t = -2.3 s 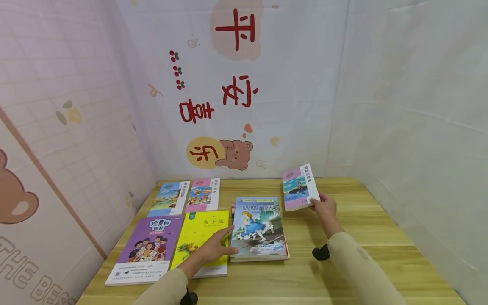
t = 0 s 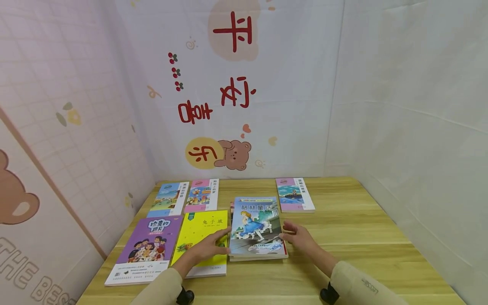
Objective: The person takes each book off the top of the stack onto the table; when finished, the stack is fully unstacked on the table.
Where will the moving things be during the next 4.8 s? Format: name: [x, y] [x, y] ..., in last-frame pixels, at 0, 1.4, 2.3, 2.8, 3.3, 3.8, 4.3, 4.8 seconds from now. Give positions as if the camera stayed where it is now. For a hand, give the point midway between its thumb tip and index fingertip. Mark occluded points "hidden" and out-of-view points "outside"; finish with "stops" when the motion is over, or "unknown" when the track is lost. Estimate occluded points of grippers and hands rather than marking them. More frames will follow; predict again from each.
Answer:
blue fairy tale book: [257, 226] [261, 224] [264, 216] [270, 208] [282, 201] [315, 185] [341, 194] [332, 195]
right hand: [282, 232] [283, 234] [288, 225] [293, 216] [305, 208] [337, 192] [365, 199] [358, 190]

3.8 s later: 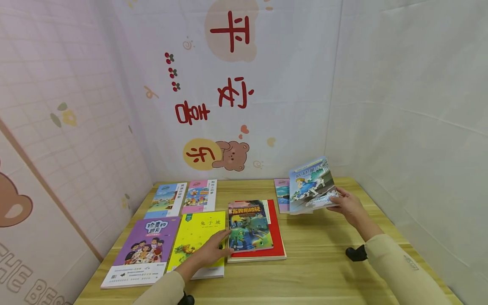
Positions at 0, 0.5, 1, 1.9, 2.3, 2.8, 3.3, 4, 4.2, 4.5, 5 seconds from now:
blue fairy tale book: [313, 186] [339, 195] [330, 195] stops
dark green comic book: [250, 225] [250, 225] [250, 225] [250, 225] [250, 225] [254, 227] [254, 228] [260, 231] [263, 231] [266, 230] [277, 226]
right hand: [335, 192] [363, 199] [356, 191] [282, 221] [275, 229] [276, 230] [278, 233] [281, 234] [282, 233] [285, 234] [295, 234]

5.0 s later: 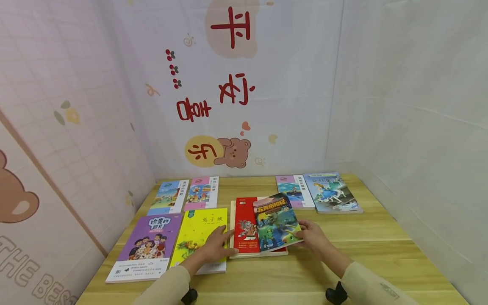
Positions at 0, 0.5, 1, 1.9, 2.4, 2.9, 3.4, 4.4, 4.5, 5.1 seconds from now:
dark green comic book: [278, 223] [292, 224] [309, 235] [307, 237] [305, 242] stops
red book: [249, 227] [249, 227] [249, 227] [249, 227] [249, 227] [249, 227] [258, 225] [258, 222] [258, 222] [256, 227]
right hand: [296, 231] [313, 232] [332, 244] [326, 232] [297, 229] [285, 228] [282, 228] [278, 222] stops

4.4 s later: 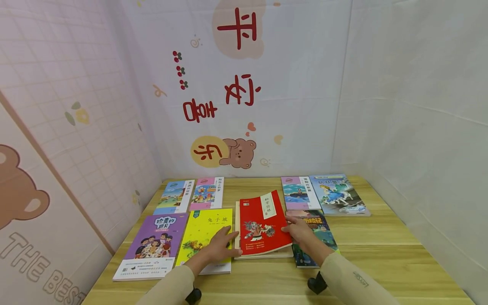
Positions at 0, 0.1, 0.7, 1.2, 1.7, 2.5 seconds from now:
red book: [265, 224] [265, 224] [268, 224] [277, 221] [288, 222] [310, 225]
right hand: [284, 224] [284, 224] [287, 223] [298, 221] [310, 223] [332, 227]

